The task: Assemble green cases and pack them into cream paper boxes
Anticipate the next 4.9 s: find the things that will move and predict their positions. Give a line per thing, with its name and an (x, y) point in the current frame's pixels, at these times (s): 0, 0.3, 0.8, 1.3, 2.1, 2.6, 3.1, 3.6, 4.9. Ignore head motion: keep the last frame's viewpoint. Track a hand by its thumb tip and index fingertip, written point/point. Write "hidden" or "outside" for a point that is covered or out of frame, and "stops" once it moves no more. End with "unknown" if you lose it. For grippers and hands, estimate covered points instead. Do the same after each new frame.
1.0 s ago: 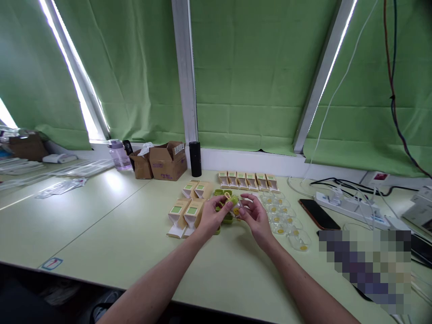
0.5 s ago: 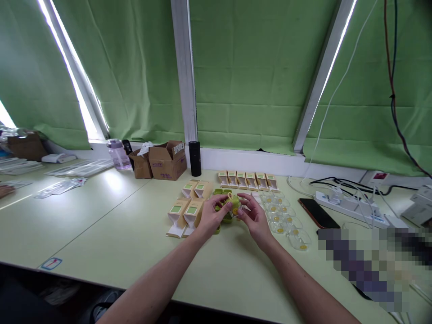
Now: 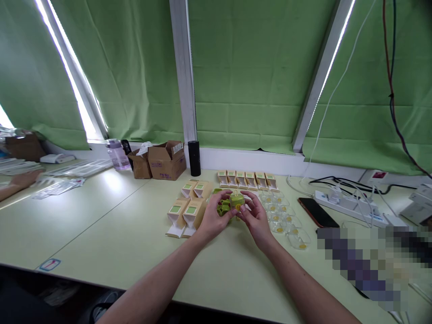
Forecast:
clear case with green lid: (236, 202) (238, 204) (242, 202) (240, 200) (237, 204) (239, 220) (240, 225) stops
left hand: (235, 209)/(232, 194) (236, 209)/(233, 196) (232, 207)/(232, 194) (233, 204)/(231, 193) (237, 212)/(234, 197) (242, 231)/(243, 214) (244, 238)/(242, 223) (244, 240)/(242, 225) (230, 183)/(227, 187)
right hand: (240, 205)/(242, 193) (241, 205)/(242, 196) (249, 200)/(244, 197) (248, 201)/(247, 194) (249, 203)/(251, 191) (266, 194)/(266, 190) (263, 196)/(262, 191) (261, 196)/(259, 192) (262, 195)/(258, 193)

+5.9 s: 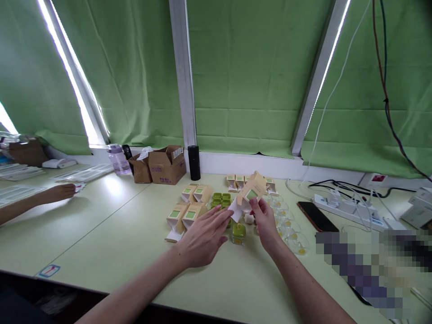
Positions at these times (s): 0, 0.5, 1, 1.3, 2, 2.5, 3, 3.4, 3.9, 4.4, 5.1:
cream paper box: (250, 193) (249, 203) (238, 205) (237, 209) (232, 194) (235, 198) (236, 201) (235, 202) (235, 201) (236, 202) (239, 202)
left hand: (226, 237)/(238, 218) (230, 212)/(232, 190) (226, 209)/(229, 200) (227, 215)/(230, 206) (226, 205)/(220, 191) (226, 204)/(222, 196) (233, 215)/(233, 201) (232, 211)/(231, 199) (234, 212)/(232, 201) (234, 213)/(234, 203) (237, 227)/(236, 197)
right hand: (251, 197)/(246, 197) (240, 212)/(248, 198) (243, 214)/(242, 206) (243, 219)/(242, 207) (244, 220)/(246, 200) (246, 215)/(239, 203) (248, 213)/(241, 200) (243, 216)/(240, 201) (242, 214)/(241, 202) (243, 212)/(241, 204) (245, 209)/(245, 200)

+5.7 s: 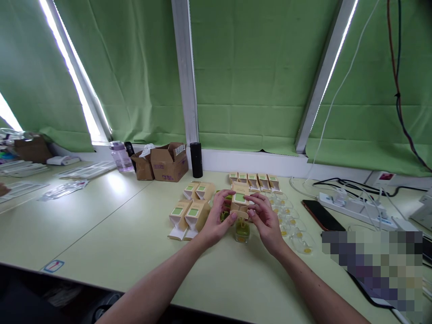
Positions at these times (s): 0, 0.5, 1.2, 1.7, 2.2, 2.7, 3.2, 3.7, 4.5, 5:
clear case with green lid: (242, 231) (242, 231) (242, 231) (242, 231) (242, 231) (242, 231) (242, 231) (242, 231) (251, 227) (252, 224)
cream paper box: (240, 200) (239, 201) (238, 200) (239, 199) (238, 198) (238, 196) (238, 192) (230, 196) (239, 223) (237, 239)
right hand: (250, 209)/(245, 199) (249, 212)/(244, 201) (244, 216)/(242, 202) (245, 213)/(243, 201) (245, 211)/(242, 203) (245, 211)/(241, 200) (244, 217)/(243, 197) (246, 221)/(240, 211) (254, 232)/(251, 226) (255, 232)/(253, 225)

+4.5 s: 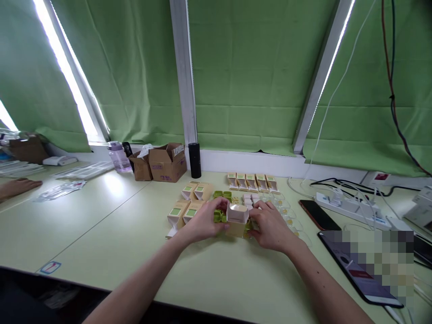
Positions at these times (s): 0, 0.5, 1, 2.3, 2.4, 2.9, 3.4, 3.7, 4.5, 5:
clear case with green lid: (248, 228) (249, 224) (250, 224) (236, 216) (237, 216) (238, 221) (235, 226) (232, 230) (231, 234) (233, 234)
cream paper box: (236, 223) (234, 239) stops
left hand: (228, 227)/(230, 207) (225, 245)/(229, 222) (227, 237)/(233, 235) (220, 225)/(228, 209) stops
right hand: (251, 232)/(249, 226) (252, 232)/(251, 225) (251, 232)/(251, 225) (244, 221)/(240, 208) (244, 223)/(239, 209) (243, 226)/(238, 214) (240, 233)/(237, 224) (239, 232)/(237, 231) (236, 230)/(235, 236) (240, 220)/(234, 222)

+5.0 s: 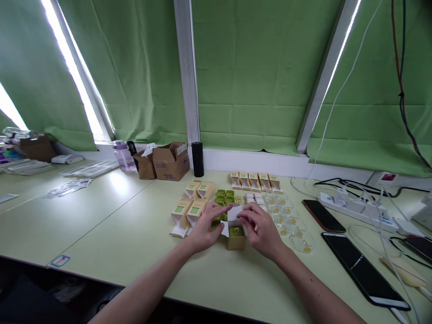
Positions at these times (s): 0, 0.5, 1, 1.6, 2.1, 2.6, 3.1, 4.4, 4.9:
left hand: (221, 224)/(233, 207) (224, 221)/(232, 206) (231, 225)/(231, 209) (230, 226)/(231, 209) (229, 226)/(231, 209) (229, 224)/(228, 212) (227, 226)/(231, 222) (228, 232)/(230, 236) (228, 237)/(229, 241)
right hand: (243, 219)/(237, 221) (247, 214)/(245, 206) (245, 221)/(244, 205) (239, 223)/(241, 206) (236, 224)/(240, 209) (238, 224)/(241, 215) (248, 224)/(247, 222) (245, 237)/(247, 240) (246, 241)/(248, 244)

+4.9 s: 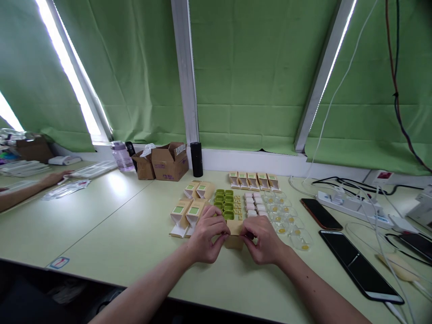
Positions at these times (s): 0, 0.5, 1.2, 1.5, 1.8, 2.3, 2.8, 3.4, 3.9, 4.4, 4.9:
cream paper box: (234, 235) (234, 234) (233, 234) (236, 233) (237, 233) (238, 233) (239, 213) (220, 178) (222, 180) (222, 178) (223, 176)
left hand: (227, 236)/(228, 240) (221, 223)/(230, 220) (221, 224)/(234, 220) (221, 224)/(228, 225) (221, 225)/(226, 230) (232, 233)/(239, 215) (235, 214)/(247, 200) (221, 182)/(225, 172) (218, 189)/(224, 184) unknown
right hand: (244, 240)/(247, 243) (245, 239)/(239, 227) (243, 244)/(234, 224) (251, 233)/(241, 216) (254, 222)/(245, 212) (257, 215)/(250, 207) (259, 212)/(252, 202) (254, 215)/(246, 203) (252, 218)/(242, 204) (249, 223)/(239, 209) (242, 234)/(234, 225)

